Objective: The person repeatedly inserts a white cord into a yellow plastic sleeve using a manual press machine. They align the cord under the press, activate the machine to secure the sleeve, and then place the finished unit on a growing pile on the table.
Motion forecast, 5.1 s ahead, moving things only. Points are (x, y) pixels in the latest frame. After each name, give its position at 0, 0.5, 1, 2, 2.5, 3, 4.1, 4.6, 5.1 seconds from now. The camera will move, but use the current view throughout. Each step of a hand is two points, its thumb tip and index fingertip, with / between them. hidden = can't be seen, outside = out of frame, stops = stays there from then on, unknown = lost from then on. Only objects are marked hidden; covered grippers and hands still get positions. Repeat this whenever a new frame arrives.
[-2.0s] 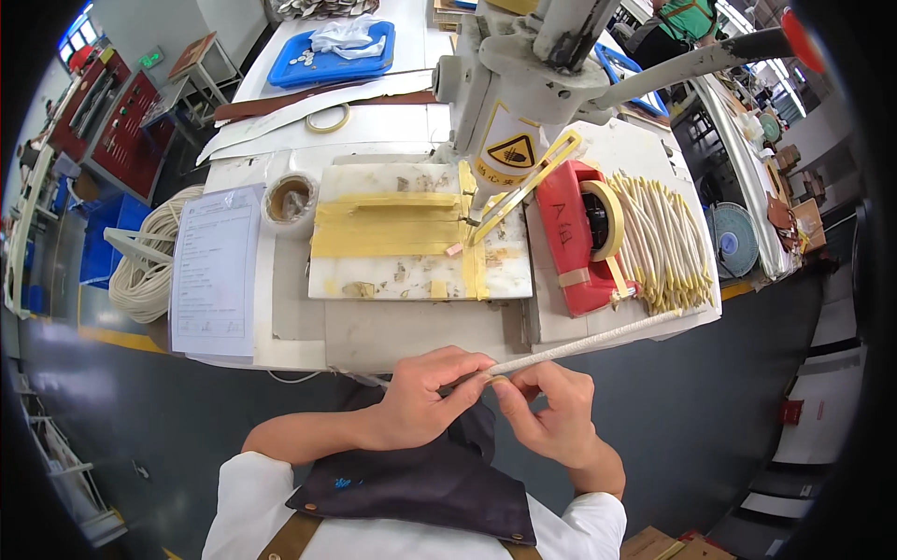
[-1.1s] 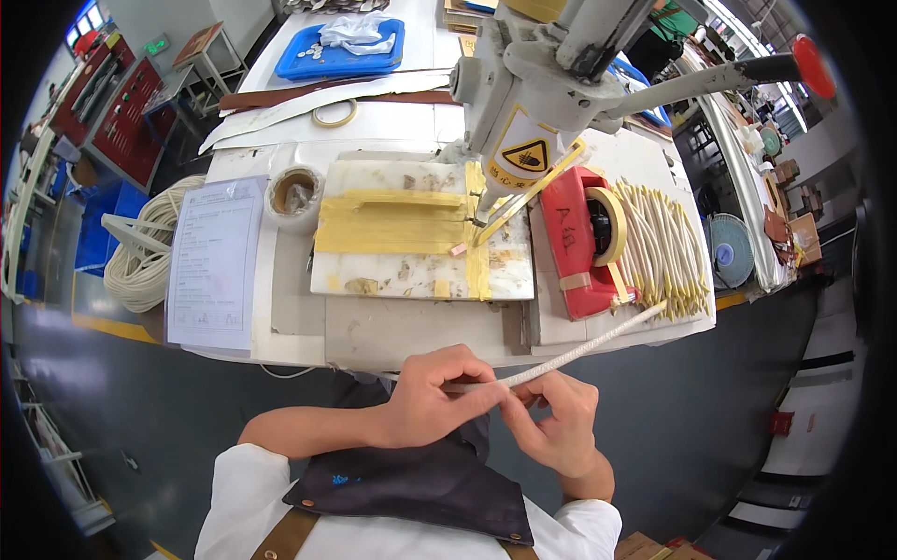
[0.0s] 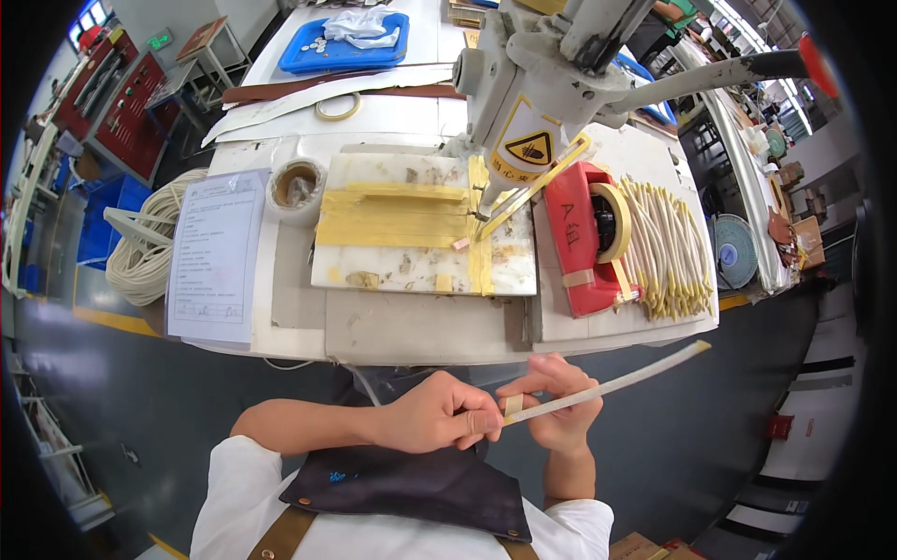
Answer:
long white cord: (524, 413) (522, 401) (507, 405) (507, 397) (503, 397) (424, 316) (439, 251) (452, 245) (453, 243)
piece of yellow masking tape: (512, 407) (509, 412) (484, 403) (490, 398) (488, 403) (448, 305) (467, 236) stops
left hand: (499, 424)/(492, 439) (483, 411)/(499, 389) (476, 418)/(477, 397) (477, 409)/(477, 396) (472, 403)/(471, 432) (388, 342)/(393, 324) (419, 274)/(429, 255) (423, 272)/(439, 247) (436, 261)/(446, 247)
right hand: (513, 391)/(526, 359) (504, 419)/(501, 391) (497, 403)/(494, 388) (484, 407)/(492, 386) (507, 408)/(488, 401) (519, 264)/(511, 245) (506, 209)/(516, 207) stops

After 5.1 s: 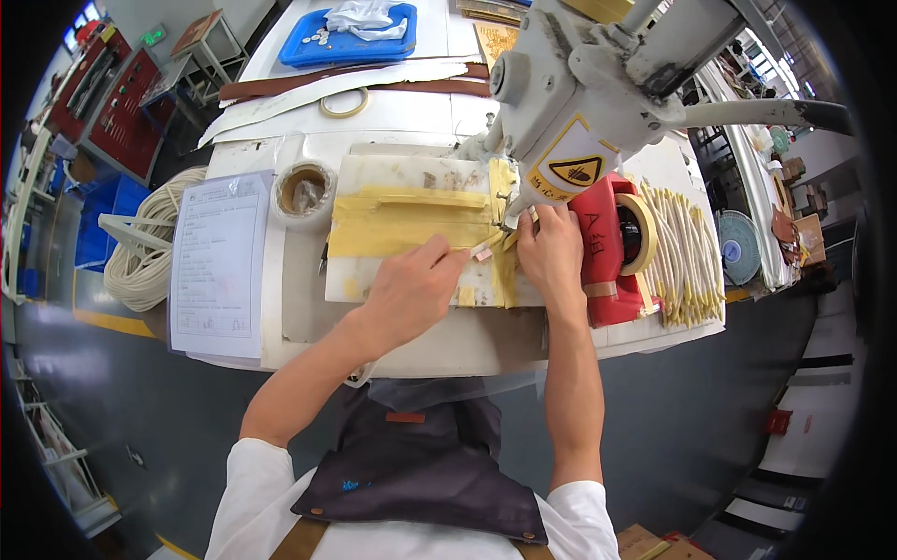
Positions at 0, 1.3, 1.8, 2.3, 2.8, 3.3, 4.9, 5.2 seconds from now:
long white cord: (472, 251) (471, 252) (476, 249) (463, 250) (420, 235) (420, 231) (465, 337) (419, 391)
press lever with red knob: (768, 113) (768, 113) (793, 123) (734, 257) (769, 111) stops
short white cord with yellow tips: hidden hidden hidden hidden (635, 247) (546, 183) hidden hidden
left hand: (455, 270)/(466, 256) (456, 273)/(464, 258) (464, 270)/(463, 265) (446, 267)/(455, 249) (414, 253)/(418, 228) (408, 250)/(415, 225) (441, 348)/(443, 326) (364, 417)/(369, 394)

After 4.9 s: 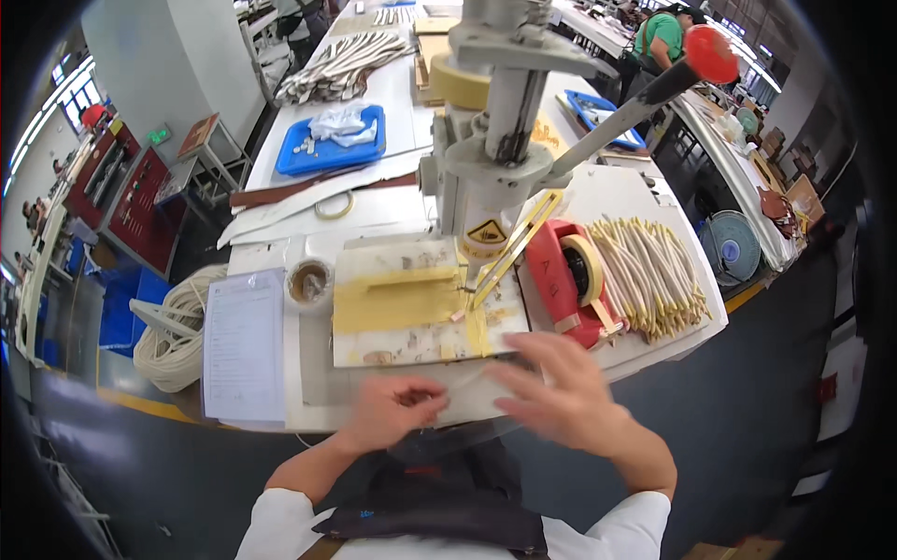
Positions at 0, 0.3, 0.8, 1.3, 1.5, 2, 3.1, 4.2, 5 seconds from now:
long white cord: (455, 386) (416, 431) (385, 332) (389, 337) (391, 338) (390, 340) (433, 347) (499, 358) (509, 412)
piece of yellow masking tape: hidden hidden hidden hidden hidden hidden (597, 311) (612, 330) (492, 430)
left hand: (435, 397)/(436, 380) (373, 458)/(377, 439) (313, 351)/(310, 343) (316, 350)/(320, 342) (319, 350)/(319, 344) (329, 351)/(328, 342) (364, 389)/(371, 391) (440, 396)/(451, 393) (475, 435)/(488, 419)
right hand: (531, 380)/(523, 359) (485, 413)/(474, 402) (459, 335)/(461, 327) (461, 338)/(463, 331) (459, 339)/(462, 332) (464, 337)/(465, 331) (604, 311)/(607, 320) (622, 345)/(619, 356) (489, 436)/(510, 438)

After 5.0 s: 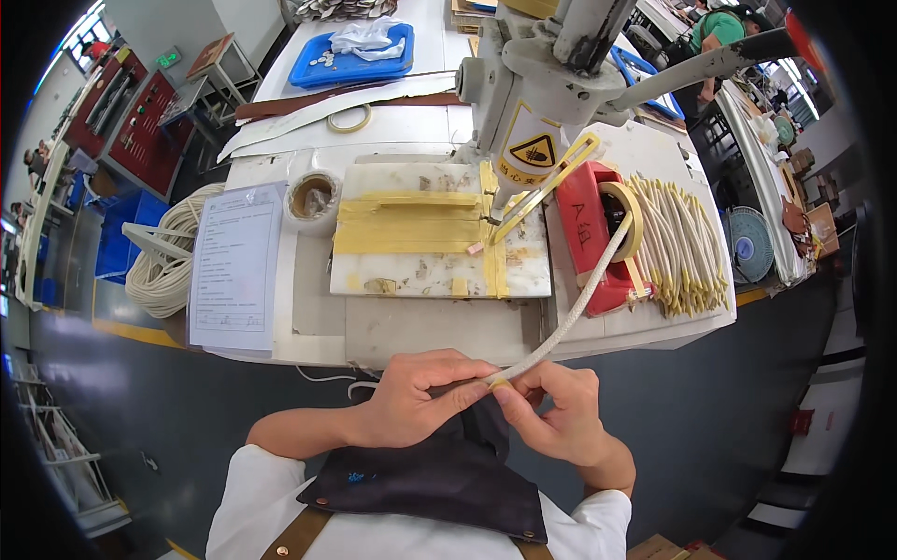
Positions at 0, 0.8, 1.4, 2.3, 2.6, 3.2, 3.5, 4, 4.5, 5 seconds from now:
long white cord: (521, 367) (528, 401) (538, 414) (531, 401) (531, 404) (533, 424) (536, 419) (534, 406) (488, 362) (450, 283)
piece of yellow masking tape: (500, 385) (505, 410) (521, 423) (513, 402) (509, 405) (516, 431) (524, 418) (518, 415) (468, 371) (466, 272)
left hand: (481, 388)/(497, 371) (511, 423)/(500, 397) (517, 427)/(509, 449) (495, 414)/(500, 386) (500, 424)/(495, 400) (506, 425)/(492, 458) (506, 443)/(503, 424) (507, 419)/(496, 444) (437, 377)/(453, 386) (419, 311)/(420, 300)
right hand: (496, 392)/(518, 396) (518, 407)/(532, 392) (524, 395)/(534, 379) (516, 417)/(511, 392) (527, 401)/(517, 385) (525, 421)/(517, 411) (517, 429)/(518, 399) (512, 427)/(505, 415) (542, 332)/(520, 329) (529, 234)/(545, 211)

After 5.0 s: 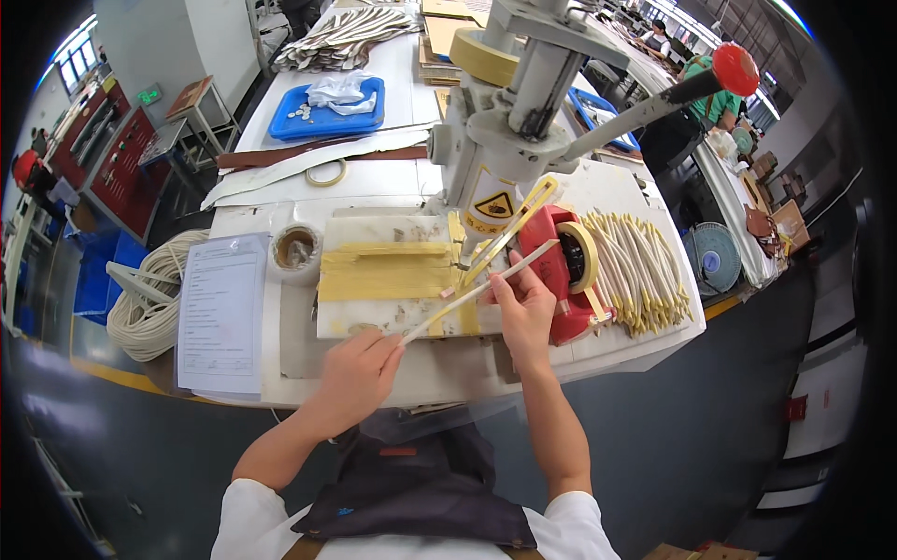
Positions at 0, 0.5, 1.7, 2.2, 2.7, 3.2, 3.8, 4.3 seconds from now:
long white cord: (426, 325) (428, 305) (441, 292) (445, 292) (443, 290) (445, 289) (430, 293) (413, 283)
press lever with red knob: (656, 106) (656, 106) (656, 106) (656, 106) (656, 106) (654, 103) (639, 193) (645, 112)
piece of yellow masking tape: (440, 314) (452, 283) (453, 282) (458, 282) (457, 281) (459, 280) (446, 282) hidden
left hand: (399, 351)/(400, 342) (414, 323)/(415, 307) (410, 323)/(430, 295) (418, 321)/(436, 296) (418, 320)/(436, 294) (416, 320)/(437, 293) (413, 309)/(426, 289) (409, 299)/(410, 283)
right hand: (495, 276)/(509, 253) (485, 248)/(499, 235) (481, 257)/(491, 248) (485, 258)/(495, 259) (486, 260)/(493, 248) (766, 55)/(727, 52) (784, 263)/(727, 256) (558, 249)/(556, 218)

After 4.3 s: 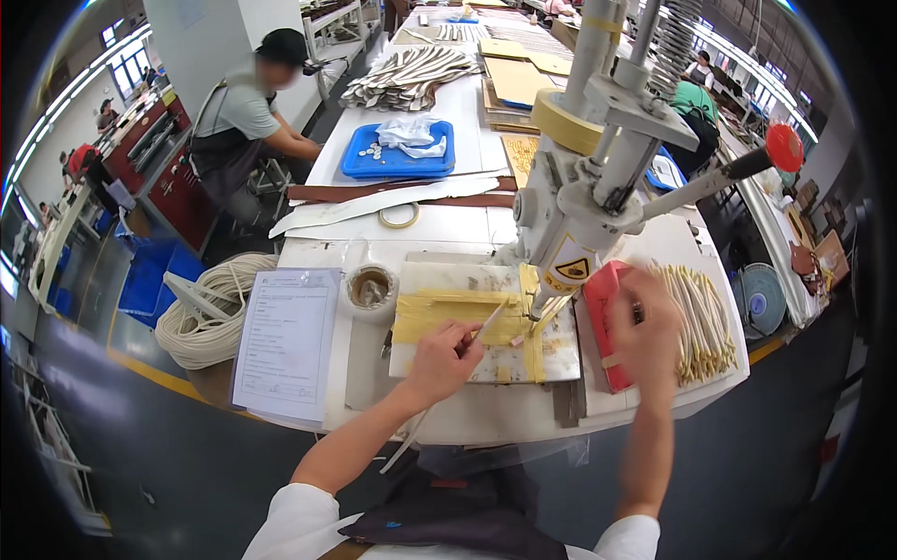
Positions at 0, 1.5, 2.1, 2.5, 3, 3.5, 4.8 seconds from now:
long white cord: (481, 329) (468, 329) (496, 423) (443, 384) (442, 354) stops
short white cord with yellow tips: (555, 304) (710, 310) hidden hidden hidden hidden hidden
left hand: (476, 344)/(478, 328) (462, 344)/(466, 329) (475, 431)/(488, 418) (369, 390)/(366, 382) (375, 357)/(373, 349) stops
right hand: (618, 302)/(618, 273) (721, 330)/(722, 323) (536, 432)/(522, 417) (518, 389)/(524, 381) (508, 365)/(512, 357) stops

